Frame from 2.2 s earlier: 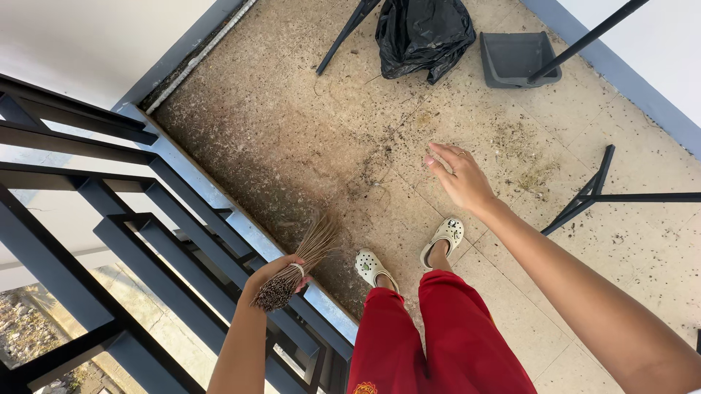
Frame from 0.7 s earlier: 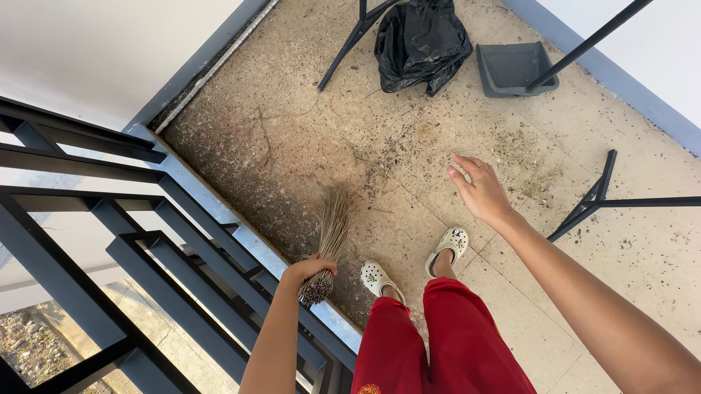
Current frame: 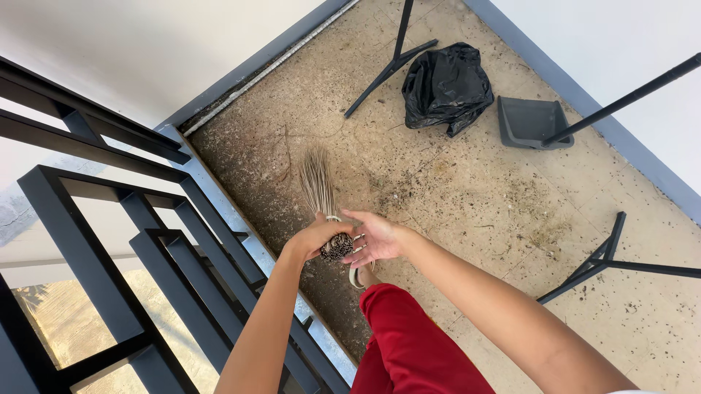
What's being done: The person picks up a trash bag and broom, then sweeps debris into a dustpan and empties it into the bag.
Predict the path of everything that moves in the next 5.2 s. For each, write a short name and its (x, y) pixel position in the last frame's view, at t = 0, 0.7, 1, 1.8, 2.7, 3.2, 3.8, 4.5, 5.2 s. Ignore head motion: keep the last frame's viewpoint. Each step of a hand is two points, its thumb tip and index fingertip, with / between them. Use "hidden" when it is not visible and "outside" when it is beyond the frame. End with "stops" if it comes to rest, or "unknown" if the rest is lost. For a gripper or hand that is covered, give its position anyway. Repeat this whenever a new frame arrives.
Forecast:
stick broom: (324, 208) (276, 187) (324, 154) (278, 110) (353, 104) (385, 105) (391, 131) (353, 130) (449, 181)
left hand: (350, 229)/(328, 224) (249, 162)/(255, 159) (248, 142)/(251, 142) (214, 87)/(220, 91) (242, 57)/(245, 62) (318, 61)/(318, 67) (304, 70)/(305, 76) (281, 75)/(283, 80) (327, 85)/(331, 86)
right hand: (348, 212)/(348, 237) (292, 189)/(292, 201) (337, 159)/(337, 168) (267, 115)/(268, 124) (380, 112)/(371, 114) (405, 111)/(390, 117) (395, 132)/(388, 140) (361, 167)/(365, 164) (453, 210)/(481, 213)

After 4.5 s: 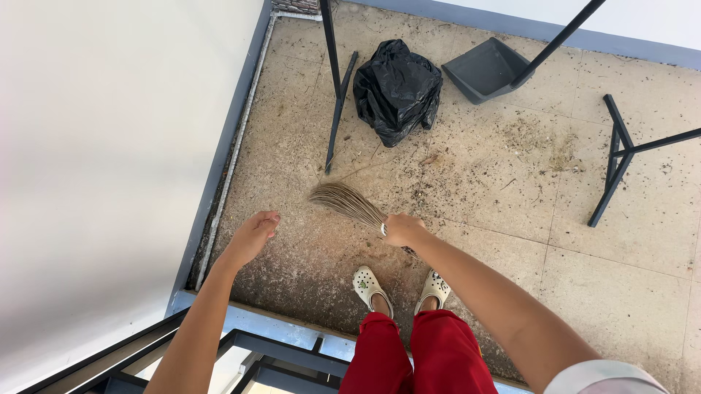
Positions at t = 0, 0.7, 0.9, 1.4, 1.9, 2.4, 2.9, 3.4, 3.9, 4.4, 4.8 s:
stick broom: (361, 211) (494, 213) (501, 209) (519, 202) (491, 171) (539, 160) (610, 124) (670, 71) (649, 26) (635, 11) (638, 14)
gray long-handled dustpan: (489, 71) (489, 71) (489, 71) (489, 71) (489, 71) (489, 71) (489, 71) (489, 71) (489, 71) (489, 71) (478, 58)
left hand: (277, 218)/(275, 216) (329, 201)/(325, 194) (339, 195)/(334, 187) (359, 187)/(353, 181) (346, 204)/(339, 196) (393, 166)/(388, 155) (483, 94)/(473, 86) (552, 43)/(542, 35) outside outside outside
right hand: (394, 241)/(392, 233) (525, 242)/(543, 224) (532, 239)/(545, 236) (553, 226)/(564, 235) (500, 198)/(510, 196) (575, 169)/(587, 172) (666, 113)/(679, 75) outside (677, 18)/outside (667, 5)/outside (669, 13)/(676, 0)

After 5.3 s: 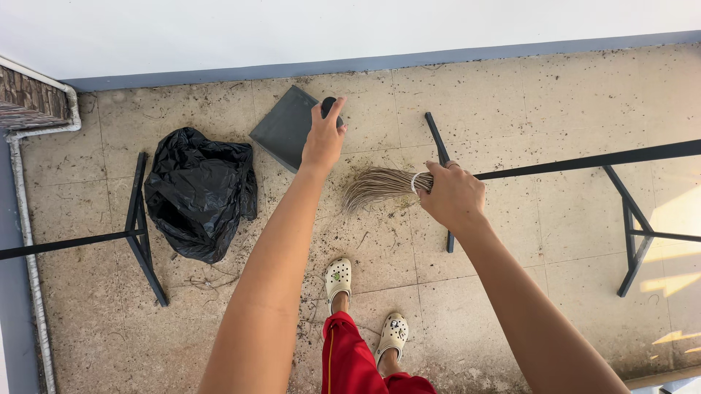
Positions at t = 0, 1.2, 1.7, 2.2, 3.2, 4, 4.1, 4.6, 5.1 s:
stick broom: (390, 183) (426, 266) (429, 320) (364, 352) outside (339, 380) (340, 389) outside (295, 392)
gray long-handled dustpan: (294, 129) (280, 207) (257, 288) (244, 349) (252, 338) (234, 352) (233, 353) (243, 347) (245, 347)
left hand: (343, 124)/(342, 98) (275, 311)/(272, 305) outside outside outside outside outside outside outside
right hand: (422, 193)/(429, 167) (456, 295)/(457, 286) (443, 358)/(447, 353) (389, 393)/(397, 369) outside/(291, 383) outside outside outside outside/(326, 382)

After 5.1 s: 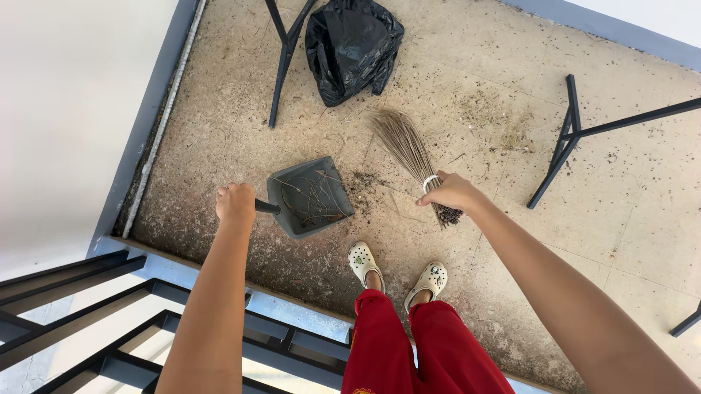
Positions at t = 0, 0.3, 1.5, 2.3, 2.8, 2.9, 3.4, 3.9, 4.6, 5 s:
stick broom: (417, 164) (395, 177) (433, 192) (395, 200) (405, 147) (398, 158) (436, 179) (519, 80) (601, 12) outside
gray long-handled dustpan: (310, 198) (307, 189) (310, 207) (305, 205) (311, 195) (312, 191) (322, 187) (372, 130) (432, 105) (474, 26)
left hand: (245, 206)/(241, 194) (239, 219)/(238, 209) (263, 217)/(262, 208) (268, 232)/(258, 218) (269, 224)/(262, 213) (271, 220)/(267, 211) (278, 204)/(273, 198) (339, 156)/(331, 151) (378, 134)/(369, 133) (416, 75)/(407, 71)
right hand: (426, 204)/(440, 175) (439, 201)/(437, 177) (426, 214)/(434, 214) (404, 217)/(410, 217) (419, 188)/(425, 157) (410, 201)/(417, 169) (458, 191)/(461, 187) (490, 130)/(506, 118) (547, 83)/(552, 69) (556, 60)/(578, 40)

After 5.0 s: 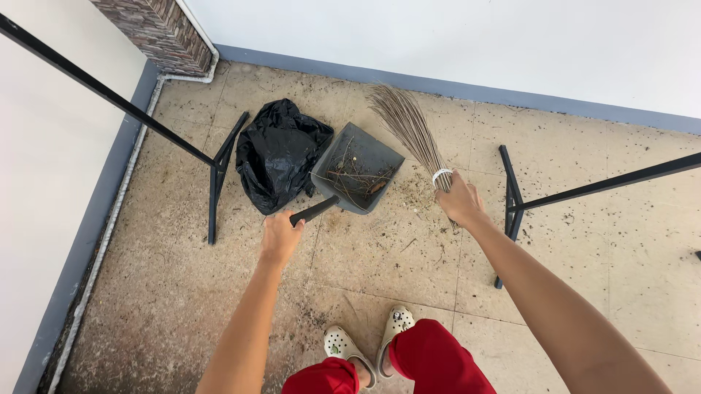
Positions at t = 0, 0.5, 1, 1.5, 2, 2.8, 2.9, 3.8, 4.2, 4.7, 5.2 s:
stick broom: (423, 148) (421, 163) (397, 192) (395, 190) (383, 199) stops
gray long-handled dustpan: (356, 169) (355, 173) (357, 196) (351, 180) (351, 180) (345, 194) (345, 194) (342, 174) (333, 162) (350, 153) (347, 151)
left hand: (302, 221)/(296, 217) (346, 148)/(335, 143) (353, 172)/(343, 159) (339, 209)/(334, 202) (329, 215)/(325, 209) (309, 210)/(305, 205) (314, 210)/(310, 204) (312, 220)/(308, 215) (312, 219)/(307, 209) (306, 208)/(306, 198) (298, 209)/(300, 201)
right hand: (438, 192)/(457, 170) (425, 190)/(439, 181) (399, 206)/(407, 207) (398, 224)/(407, 222) (379, 186)/(387, 175) (330, 205)/(338, 214) (333, 217)/(336, 221) (354, 222)/(357, 222) (364, 222)/(365, 222) (368, 221)/(371, 221) (366, 216)/(366, 213)

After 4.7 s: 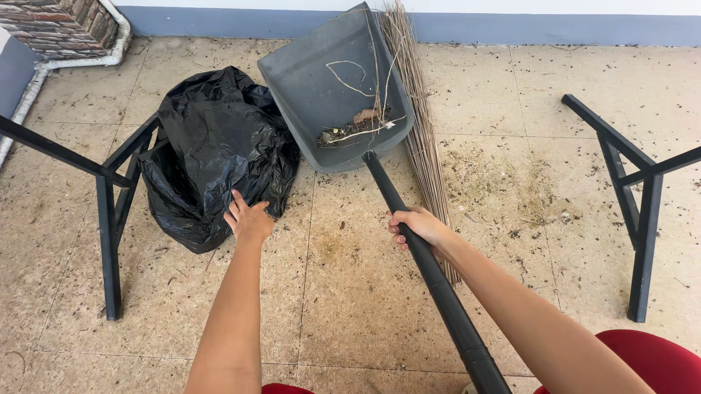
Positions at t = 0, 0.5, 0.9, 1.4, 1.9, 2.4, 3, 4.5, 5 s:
gray long-handled dustpan: (337, 93) (331, 88) (341, 88) (327, 87) (359, 59) (341, 11) (196, 5) (240, 82) (360, 84)
black trash bag: (219, 155) (219, 155) (218, 157) (232, 162) (307, 219) (327, 226) (327, 249) stops
left hand: (267, 221)/(266, 203) (254, 225)/(259, 212) (243, 217)/(238, 198) (278, 213)/(275, 202) (369, 216)/(375, 216) (237, 156)/(258, 142) (302, 127)/(310, 147) (356, 175)/(361, 187) (379, 253)/(403, 239)
right hand: (390, 222)/(395, 221) (385, 211)/(383, 207) (388, 211)/(384, 205) (385, 216)/(383, 208) (419, 204)/(417, 199) (425, 191)/(424, 188) (384, 213)/(365, 203) (354, 207)/(369, 211) (430, 193)/(447, 206)

